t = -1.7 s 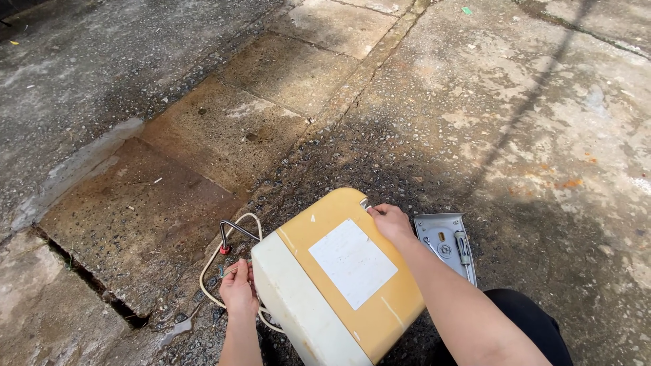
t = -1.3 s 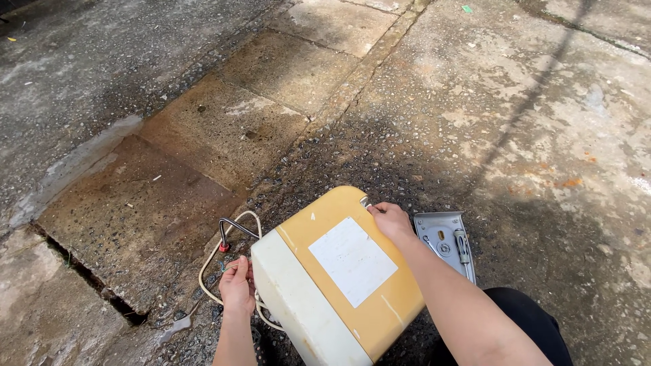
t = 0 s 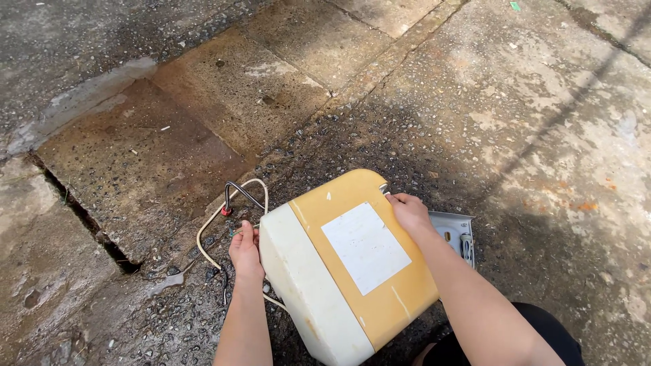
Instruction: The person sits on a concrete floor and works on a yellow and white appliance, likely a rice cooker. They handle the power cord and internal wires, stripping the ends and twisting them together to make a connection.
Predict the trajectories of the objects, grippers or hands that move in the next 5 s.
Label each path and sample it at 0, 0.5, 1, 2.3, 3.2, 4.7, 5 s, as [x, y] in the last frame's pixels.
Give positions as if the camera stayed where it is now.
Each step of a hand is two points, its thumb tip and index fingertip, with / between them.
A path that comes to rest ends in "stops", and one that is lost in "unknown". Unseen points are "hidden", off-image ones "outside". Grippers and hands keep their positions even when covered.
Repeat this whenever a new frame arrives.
yellow and white appliance: [349, 266] [349, 268] [350, 266] [351, 267] [353, 265] [360, 278] [374, 298]
thin green wire: [232, 228] [231, 226] hidden hidden hidden hidden [263, 228]
left hand: [246, 221]/[255, 232] [250, 217]/[255, 228] [245, 226]/[249, 232] [258, 222]/[259, 224] [261, 222]/[262, 226] [271, 229]/[278, 230] [274, 227]/[283, 227]
right hand: [389, 194]/[388, 198] [376, 199]/[386, 203] [371, 201]/[386, 205] [388, 209]/[377, 205] [390, 206]/[385, 199] [399, 225]/[409, 229] [416, 249]/[426, 258]

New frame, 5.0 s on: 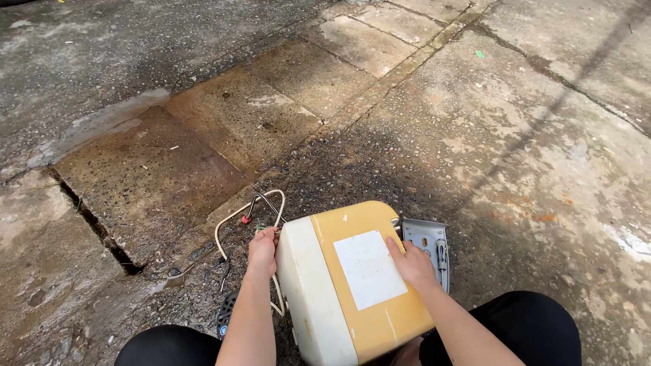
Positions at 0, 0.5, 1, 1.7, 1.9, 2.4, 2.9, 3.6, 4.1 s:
thin green wire: [260, 230] [270, 234] [245, 199] [251, 235] [272, 230] [245, 226] [357, 250] [324, 231] [315, 238]
left hand: [270, 229]/[278, 229] [248, 238]/[253, 234] [202, 191]/[208, 187] [228, 206]/[240, 209] [249, 200]/[260, 203] [203, 204]/[213, 206] [311, 300]/[320, 272] [317, 259]/[306, 271] [315, 263]/[309, 275]
right hand: [389, 236]/[399, 249] [389, 237]/[403, 250] [392, 240]/[405, 240] [359, 262]/[362, 245] [292, 260]/[304, 228] [299, 242]/[305, 260] [404, 218]/[410, 239] [316, 270]/[325, 249] [314, 258]/[316, 252]

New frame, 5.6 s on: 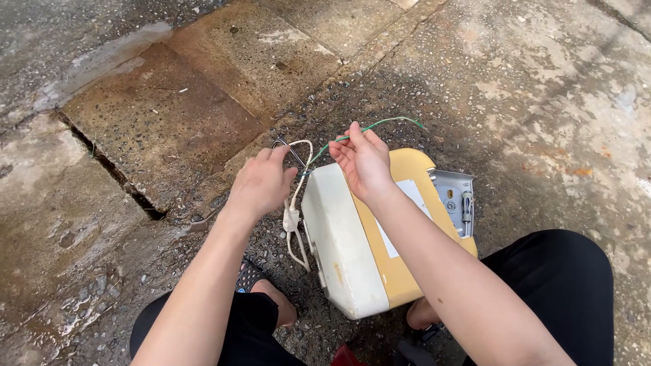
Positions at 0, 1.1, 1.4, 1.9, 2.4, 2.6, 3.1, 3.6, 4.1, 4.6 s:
thin green wire: [358, 130] [246, 162] [243, 162] [246, 163] [250, 158] [250, 158] [248, 157] [252, 153] [240, 155] [240, 156]
left hand: [293, 169]/[290, 150] [234, 156]/[230, 158] [228, 155]/[224, 157] [233, 157]/[228, 156] [236, 153]/[233, 153] [236, 153]/[232, 153] [235, 152]/[231, 152] [243, 147]/[240, 148] [238, 149]/[235, 149] [233, 149]/[237, 148]
right hand: [356, 122]/[347, 134] [423, 186]/[440, 163] [423, 185]/[434, 169] [422, 184]/[435, 168] [422, 183]/[436, 167] [423, 183]/[436, 167] [375, 187]/[374, 166] [298, 177]/[303, 179] [304, 171]/[301, 170] [302, 172]/[296, 178]

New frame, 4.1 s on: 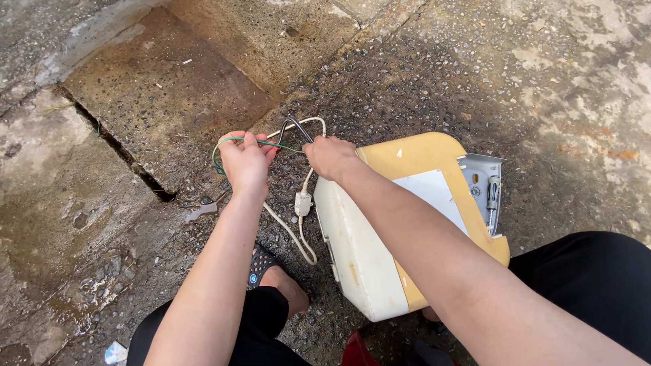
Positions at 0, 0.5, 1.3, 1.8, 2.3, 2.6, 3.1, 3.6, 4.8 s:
thin green wire: [249, 140] [248, 142] [258, 146] [271, 150] [273, 150] [271, 152] [270, 154] [271, 159] [277, 158]
left hand: [246, 135]/[243, 134] [240, 135]/[245, 134] [248, 136]/[255, 138] [259, 142]/[269, 143] [267, 143]/[272, 143] [291, 155]/[292, 154] [310, 163]/[299, 159] [309, 165]/[298, 164] [313, 166]/[310, 167]
right hand: [319, 157]/[316, 156] [317, 158]/[311, 165] [316, 168]/[320, 170] [319, 169]/[324, 170] [324, 166]/[322, 163] [321, 166]/[321, 168] [336, 170]/[353, 150] [345, 206]/[358, 150] [346, 204]/[360, 149]

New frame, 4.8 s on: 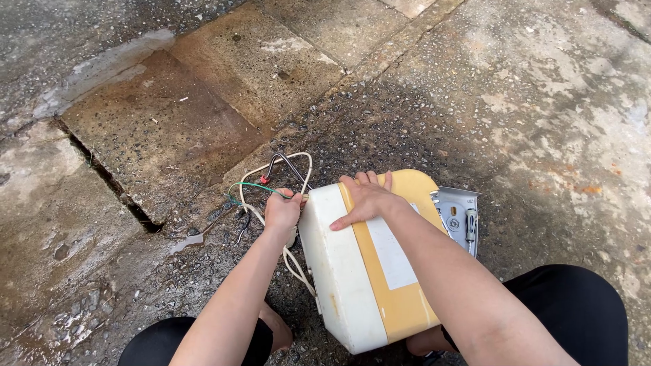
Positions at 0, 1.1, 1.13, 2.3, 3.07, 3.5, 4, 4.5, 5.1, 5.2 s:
thin green wire: [264, 188] [269, 180] [271, 176] [271, 202] [266, 204] [278, 204] [275, 204] [273, 203] [278, 196] [278, 195]
left hand: [298, 196]/[295, 197] [299, 196]/[302, 195] [299, 196]/[303, 194] [301, 198]/[305, 204] [288, 202]/[286, 204] [314, 203]/[307, 205] [286, 198]/[287, 202] [285, 197]/[282, 201] [300, 200]/[291, 198] [302, 200]/[292, 199]
right hand: [327, 232]/[341, 181] [332, 231]/[340, 182] [332, 231]/[340, 182] [307, 206]/[306, 209] [303, 207]/[304, 208] [307, 210]/[309, 206] [305, 206]/[306, 203] [323, 180]/[331, 167] [389, 171]/[434, 175] [394, 172]/[436, 176]

